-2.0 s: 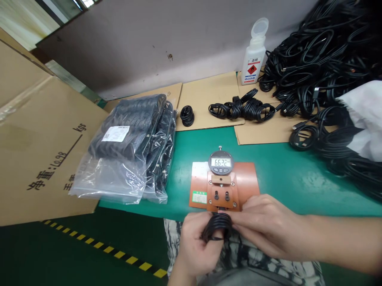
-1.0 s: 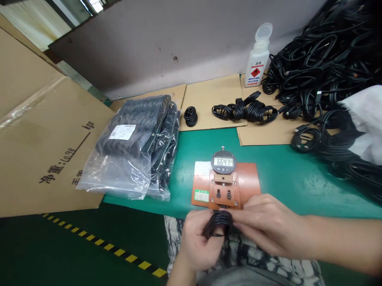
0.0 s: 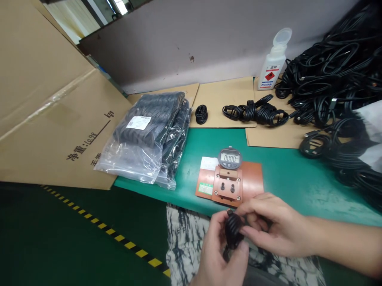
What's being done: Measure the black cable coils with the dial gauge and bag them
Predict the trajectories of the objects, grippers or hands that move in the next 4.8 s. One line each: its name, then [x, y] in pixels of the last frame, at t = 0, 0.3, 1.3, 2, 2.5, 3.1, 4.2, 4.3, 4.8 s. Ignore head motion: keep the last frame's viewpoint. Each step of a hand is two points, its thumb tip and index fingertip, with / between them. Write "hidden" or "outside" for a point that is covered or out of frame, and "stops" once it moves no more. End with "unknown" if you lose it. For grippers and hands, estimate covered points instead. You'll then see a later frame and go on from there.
coiled black cable: [233, 231] [235, 233] [239, 232] [240, 228] [240, 230] [243, 242] [245, 241] [244, 240] [244, 254]
left hand: [241, 239]/[230, 215] [250, 244]/[234, 217] [242, 232]/[245, 229] [233, 233]/[236, 216] [230, 231]/[239, 216] [230, 231]/[237, 228] [259, 264]/[235, 213] [262, 269]/[231, 211] outside/[234, 225]
right hand: [244, 229]/[237, 221] [243, 229]/[238, 225] [247, 235]/[241, 230] [243, 231]/[245, 228] [242, 239]/[247, 236] [242, 229]/[240, 231] [245, 225]/[250, 232] [245, 225]/[251, 232] [243, 228]/[250, 226]

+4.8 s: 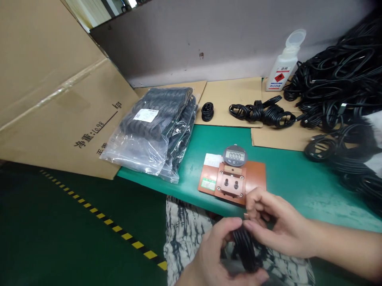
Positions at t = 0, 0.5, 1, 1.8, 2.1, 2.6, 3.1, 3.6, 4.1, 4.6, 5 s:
coiled black cable: [244, 247] [233, 241] [223, 226] [221, 218] [221, 217] [220, 216] [220, 213] [220, 208] stops
left hand: [259, 278]/[234, 220] [253, 270]/[237, 223] [233, 247]/[228, 207] [235, 248]/[227, 201] [235, 251]/[226, 199] [233, 248]/[226, 199] [232, 245]/[224, 195] [235, 243]/[226, 191] [232, 245]/[223, 190] stops
right hand: [244, 222]/[251, 221] [246, 229]/[232, 229] [244, 216]/[226, 206] [243, 212]/[225, 203] [243, 212]/[226, 203] [244, 212]/[226, 201] [243, 210]/[225, 199] [243, 207]/[225, 197] stops

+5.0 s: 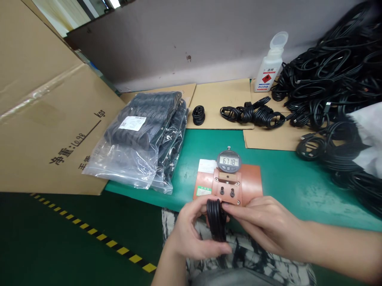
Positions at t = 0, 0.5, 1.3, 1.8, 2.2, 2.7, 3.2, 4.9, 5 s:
coiled black cable: [216, 220] [216, 221] [217, 221] [231, 251] [237, 244] [245, 253] [242, 253] [197, 110] [198, 109]
left hand: [232, 263]/[219, 200] [232, 262]/[219, 201] [233, 263]/[219, 202] outside/[222, 223] [263, 276]/[233, 217] outside/[238, 215] outside/[239, 216] [201, 112]/[194, 107] [202, 113]/[194, 103]
right hand: [241, 218]/[221, 208] [241, 218]/[222, 208] [240, 217]/[221, 209] [245, 239]/[241, 237] [248, 237]/[249, 243] [257, 246]/[268, 253] [251, 255]/[262, 249] unknown

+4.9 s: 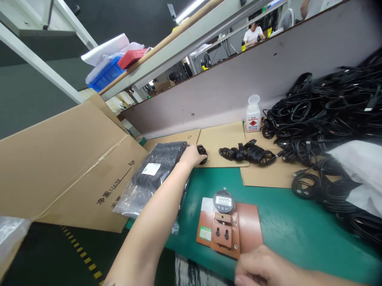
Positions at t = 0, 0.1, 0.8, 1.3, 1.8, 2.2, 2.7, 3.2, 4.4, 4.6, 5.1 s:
coiled black cable: [226, 153] [226, 153] [221, 154] [200, 247] outside outside outside outside outside outside outside
left hand: [204, 154]/[199, 150] [204, 155]/[198, 148] [223, 157]/[223, 155] [203, 251]/[202, 233] outside/[231, 275] outside/[225, 264] outside/[238, 275] outside/[241, 283] outside/[227, 275] outside/[219, 265] outside/[219, 264]

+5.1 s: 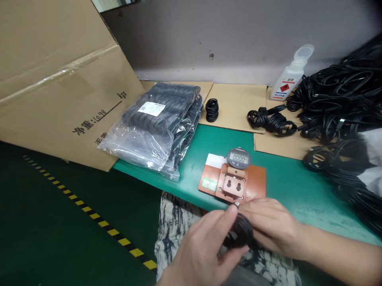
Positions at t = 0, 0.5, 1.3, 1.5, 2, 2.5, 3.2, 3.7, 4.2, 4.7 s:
coiled black cable: [238, 231] [230, 237] [237, 243] [243, 248] [242, 239] [238, 228] [240, 225] [239, 226] [236, 222] [238, 219]
left hand: [238, 247]/[237, 207] [242, 255]/[228, 209] outside/[236, 236] [248, 262]/[248, 239] [241, 251]/[242, 237] [230, 227]/[238, 226] [232, 225]/[237, 223] [229, 226]/[237, 220] [226, 220]/[235, 219] [228, 215]/[237, 218]
right hand: [246, 224]/[230, 219] [245, 225]/[232, 216] [244, 230]/[231, 221] [247, 234]/[231, 223] [247, 236]/[228, 214] [247, 225]/[229, 208] [247, 217]/[229, 203] [248, 215]/[228, 203] [247, 212]/[227, 200] [247, 212]/[227, 200]

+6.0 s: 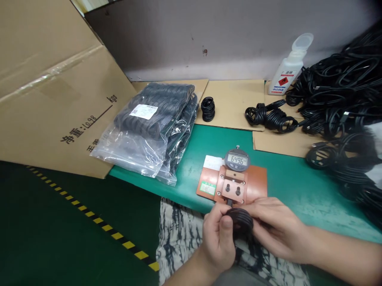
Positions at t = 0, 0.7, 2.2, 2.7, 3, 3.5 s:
left hand: [229, 218]/[238, 224] [228, 217]/[237, 223] [227, 216]/[236, 222] [222, 225]/[235, 224] [224, 224]/[236, 224] [227, 218]/[238, 221]
right hand: [251, 220]/[236, 220] [251, 219]/[236, 221] [251, 220]/[237, 225] [252, 223]/[232, 217] [252, 224]/[231, 212] [250, 220]/[229, 213]

